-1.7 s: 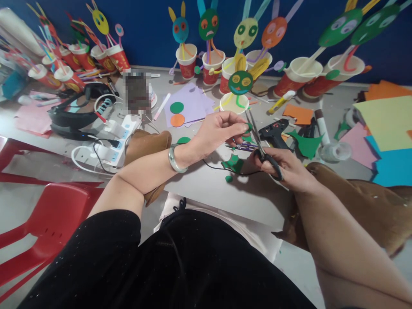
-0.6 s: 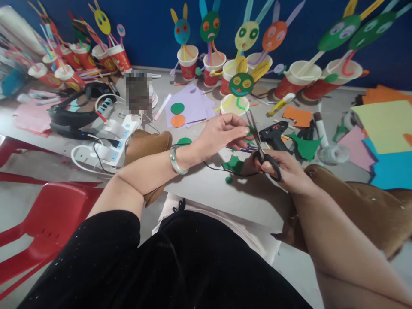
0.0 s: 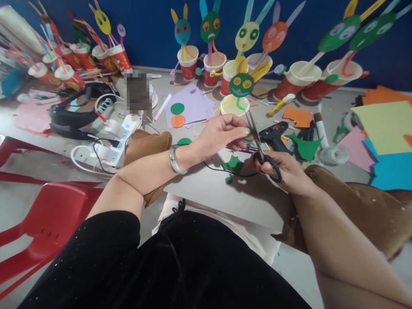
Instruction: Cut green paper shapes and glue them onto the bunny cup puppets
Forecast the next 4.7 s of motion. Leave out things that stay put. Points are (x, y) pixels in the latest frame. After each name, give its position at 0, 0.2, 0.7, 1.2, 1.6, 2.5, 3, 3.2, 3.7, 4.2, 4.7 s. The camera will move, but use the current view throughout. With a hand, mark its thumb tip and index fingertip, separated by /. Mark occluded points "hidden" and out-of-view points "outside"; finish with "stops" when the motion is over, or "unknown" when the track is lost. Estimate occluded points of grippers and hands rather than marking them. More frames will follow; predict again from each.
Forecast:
black-handled scissors: (260, 149) (260, 150) (261, 150) (262, 149) (262, 149) (276, 139) (280, 138) (281, 138) (279, 138) (271, 142) (281, 139)
small green paper circle: (250, 130) (250, 131) (249, 130) (249, 129) (248, 129) (244, 123) (247, 127) (251, 130) (250, 132) (247, 129) (248, 144)
left hand: (260, 125)/(243, 128) (259, 125)/(244, 128) (257, 129)/(243, 128) (255, 131)/(243, 128) (253, 130)/(243, 127) (247, 122)/(249, 126) (253, 128)/(244, 126) (259, 131)/(242, 131) (262, 135)/(244, 131) (253, 126)/(244, 133) (247, 142)/(245, 149)
right hand: (260, 165)/(261, 171) (260, 165)/(261, 171) (261, 166)/(264, 171) (262, 166)/(265, 172) (260, 167)/(267, 171) (271, 155)/(271, 166) (279, 154)/(270, 164) (278, 154)/(269, 164) (277, 154)/(268, 164) (270, 156)/(263, 166) (280, 151)/(268, 160)

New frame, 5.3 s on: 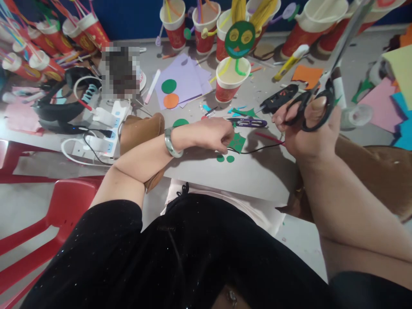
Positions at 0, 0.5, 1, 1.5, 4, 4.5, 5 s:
black-handled scissors: (324, 84) (325, 82) (308, 93) (287, 106) outside outside (399, 116)
small green paper circle: (220, 159) (229, 145) (239, 129) (251, 109) (254, 138) (233, 151) (219, 159)
left hand: (223, 151)/(218, 150) (229, 156)/(232, 158) (251, 133)/(255, 132) (260, 104)/(247, 106) (251, 138)/(248, 132) (238, 158)/(236, 161) (242, 138)/(237, 141)
right hand: (318, 102)/(287, 122) (322, 100)/(289, 121) (302, 110)/(281, 125) (274, 125)/(269, 133) outside unknown

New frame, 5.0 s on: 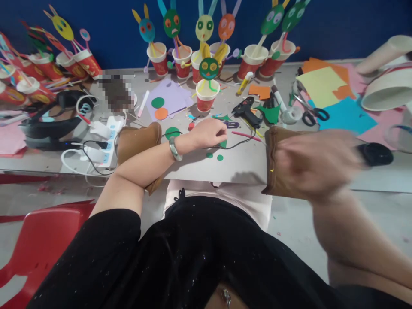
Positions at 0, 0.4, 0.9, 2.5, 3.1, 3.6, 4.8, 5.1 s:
black-handled scissors: (309, 110) (309, 110) (309, 110) (308, 110) (311, 108) (292, 97) (241, 111) (263, 102)
left hand: (224, 137)/(221, 141) (209, 145)/(205, 148) (210, 183)/(209, 164) (201, 157)/(203, 156) (204, 155)/(205, 154) (204, 156)/(209, 157) (210, 173)/(209, 176) (234, 123)/(238, 119)
right hand: (274, 153)/(274, 154) (214, 180)/(214, 168) (218, 183)/(217, 173) (291, 91)/(319, 104) (302, 99)/(324, 110) (286, 106)/(290, 98) (232, 120)/(242, 115) (245, 117)/(247, 118)

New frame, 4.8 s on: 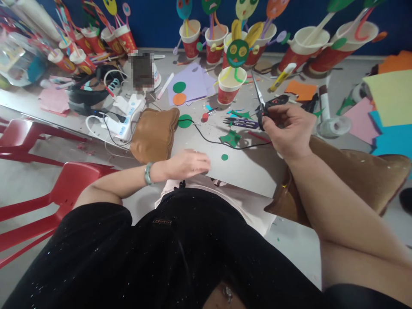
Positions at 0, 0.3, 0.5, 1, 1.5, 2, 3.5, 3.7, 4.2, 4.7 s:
black-handled scissors: (263, 107) (289, 97) (300, 90) (301, 90) (285, 91) (254, 102) (251, 105) stops
small green paper circle: hidden hidden hidden (263, 115) (257, 108) (250, 98) (247, 102) stops
left hand: (210, 167)/(209, 170) (249, 119)/(257, 116) (249, 125)/(261, 120) (264, 120)/(263, 111) (267, 106)/(247, 117) (257, 96)/(240, 106) (259, 100)/(238, 110) (258, 101)/(239, 110) (258, 102)/(238, 109) (257, 104)/(237, 110)
right hand: (251, 117)/(265, 113) (263, 114)/(269, 117) (264, 114)/(271, 117) (257, 120)/(273, 117) (255, 123)/(269, 121) (246, 134)/(254, 136) (246, 137)/(257, 140) (246, 137)/(257, 140) (246, 139)/(257, 140) (245, 142)/(258, 141)

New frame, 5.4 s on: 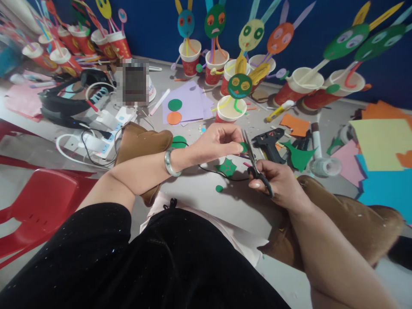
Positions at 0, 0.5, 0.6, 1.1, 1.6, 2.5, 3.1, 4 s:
black-handled scissors: (254, 165) (255, 165) (256, 163) (267, 159) (266, 157) (252, 161) stops
left hand: (258, 151)/(234, 148) (258, 149)/(233, 147) (259, 145)/(236, 146) (253, 136)/(231, 139) (245, 141)/(241, 139) (252, 141)/(232, 135) (256, 144)/(232, 137) (258, 142)/(233, 139)
right hand: (243, 187)/(256, 181) (242, 185)/(259, 181) (244, 183)/(259, 179) (254, 175)/(255, 170) (253, 173)/(255, 170) (239, 181)/(250, 175) stops

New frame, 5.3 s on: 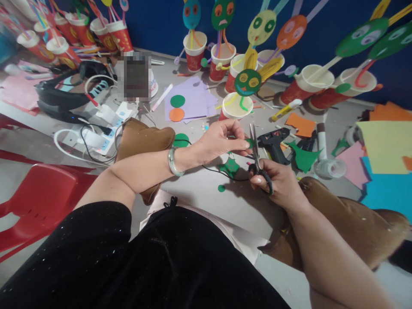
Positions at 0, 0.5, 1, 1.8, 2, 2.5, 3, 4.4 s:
left hand: (270, 143)/(238, 137) (267, 146)/(237, 139) (266, 144)/(237, 139) (264, 146)/(236, 139) (262, 146)/(237, 138) (263, 147)/(238, 139) (259, 147)/(236, 138) (255, 139)/(243, 130)
right hand: (246, 181)/(257, 179) (245, 182)/(254, 178) (247, 180)/(255, 178) (251, 180)/(258, 179) (249, 179)/(258, 179) (247, 183)/(259, 180) (247, 183)/(260, 180) (248, 173)/(265, 177)

